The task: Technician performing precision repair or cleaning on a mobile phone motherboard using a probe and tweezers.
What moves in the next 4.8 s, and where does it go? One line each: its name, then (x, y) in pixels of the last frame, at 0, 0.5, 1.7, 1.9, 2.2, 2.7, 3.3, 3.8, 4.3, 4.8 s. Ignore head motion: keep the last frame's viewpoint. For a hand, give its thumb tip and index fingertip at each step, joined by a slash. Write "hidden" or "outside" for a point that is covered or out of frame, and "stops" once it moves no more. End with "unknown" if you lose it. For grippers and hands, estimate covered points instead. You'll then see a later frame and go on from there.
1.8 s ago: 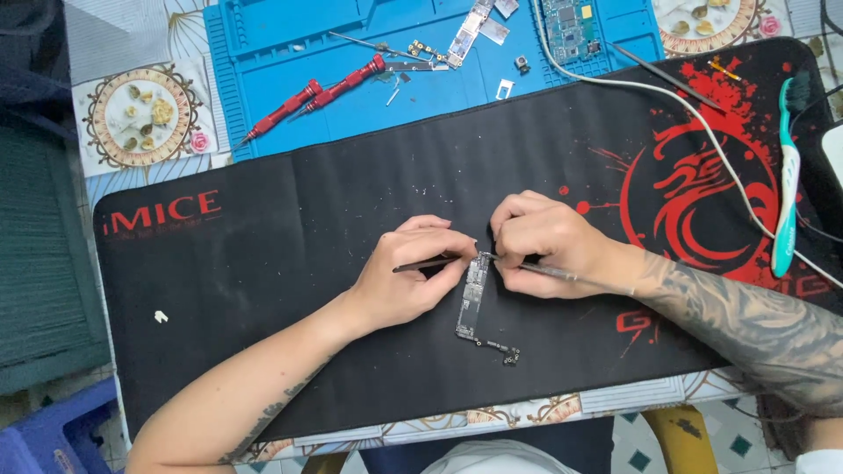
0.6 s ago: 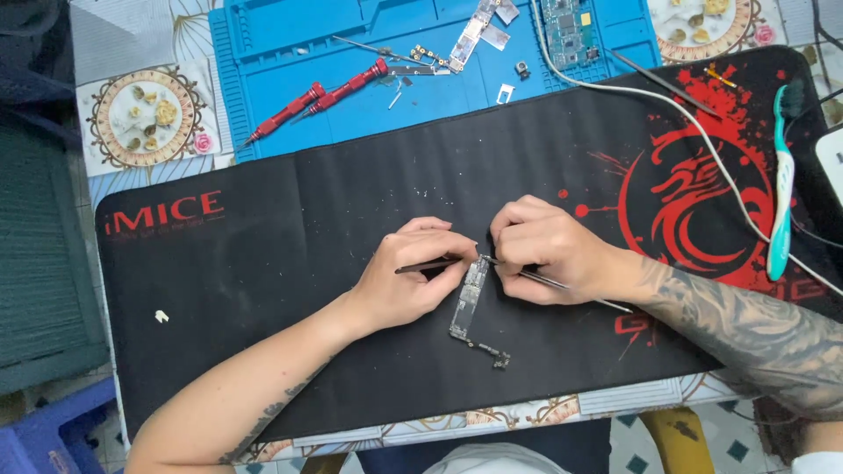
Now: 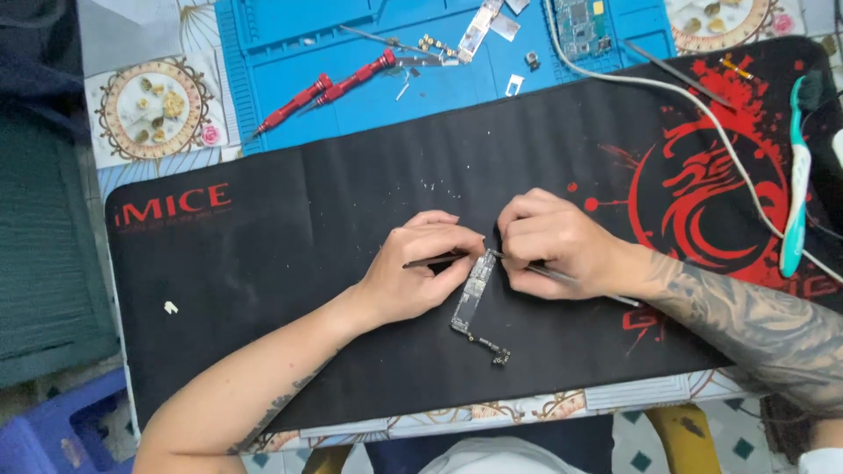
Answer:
phone motherboard: (473, 292) (473, 296) (485, 279) (501, 283) (498, 282) stops
black tweezers: (437, 259) (438, 261) (446, 285) (452, 292) (432, 278) (438, 301) (446, 306) (448, 318) (445, 313) (435, 310)
silver scalpel-style probe: (564, 278) (569, 276) (543, 245) (543, 248) (565, 240) (588, 272) (588, 272) (586, 269) (586, 267) (577, 273)
left hand: (470, 255)/(485, 255) (471, 255)/(485, 256) (477, 284)/(495, 285) (483, 289)/(501, 292) (470, 273)/(486, 276) (478, 292)/(488, 297) (484, 297)/(494, 298) (494, 312)/(503, 311) (495, 303)/(502, 295) (486, 296)/(485, 299)
right hand: (498, 267)/(526, 281) (501, 264)/(525, 277) (492, 231)/(490, 217) (494, 228)/(491, 217) (506, 218)/(500, 211) (516, 261)/(518, 260) (516, 278)/(529, 279) (512, 274)/(522, 275) (512, 271)/(519, 273) (508, 259)/(501, 263)

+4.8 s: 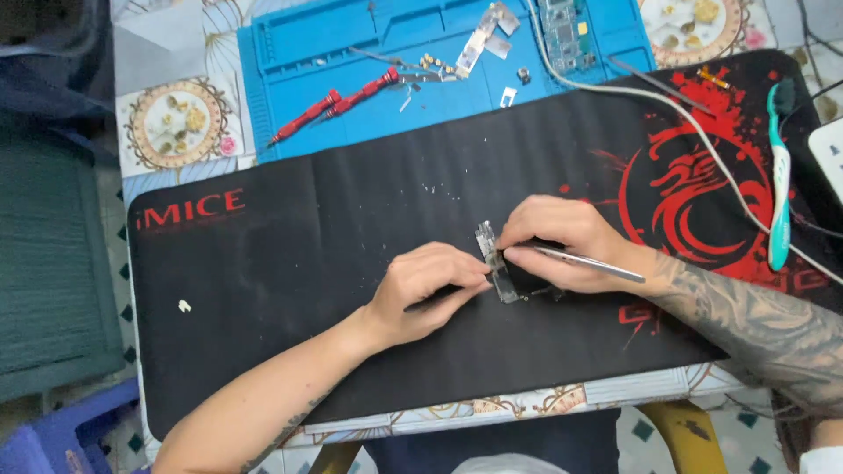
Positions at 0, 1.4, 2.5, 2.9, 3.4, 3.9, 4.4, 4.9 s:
black tweezers: (437, 296) (438, 294) (435, 299) (439, 303) (447, 303) stops
silver scalpel-style probe: (572, 259) (560, 277) (566, 281) (575, 275) (591, 267) (585, 275) stops
left hand: (486, 283)/(485, 285) (483, 279)/(485, 273) (483, 283)/(486, 280) (487, 293)/(489, 292) (491, 296)/(492, 292) (491, 298)/(490, 292) (490, 304)/(489, 301) (488, 305)/(487, 302)
right hand: (507, 249)/(500, 253) (497, 258)/(499, 262) (498, 267)/(501, 269) (510, 261)/(508, 264) (520, 276)/(533, 280) (520, 290)/(540, 294) (519, 297)/(542, 302) (519, 296)/(542, 304)

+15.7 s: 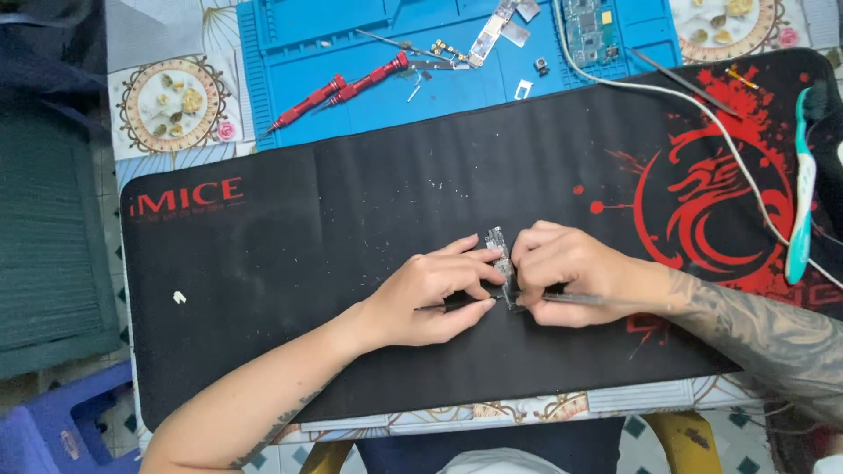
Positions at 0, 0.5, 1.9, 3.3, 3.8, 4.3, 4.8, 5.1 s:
right hand: (521, 306)/(544, 319) (521, 304)/(545, 319) (523, 304)/(544, 318) (528, 289)/(544, 306) stops

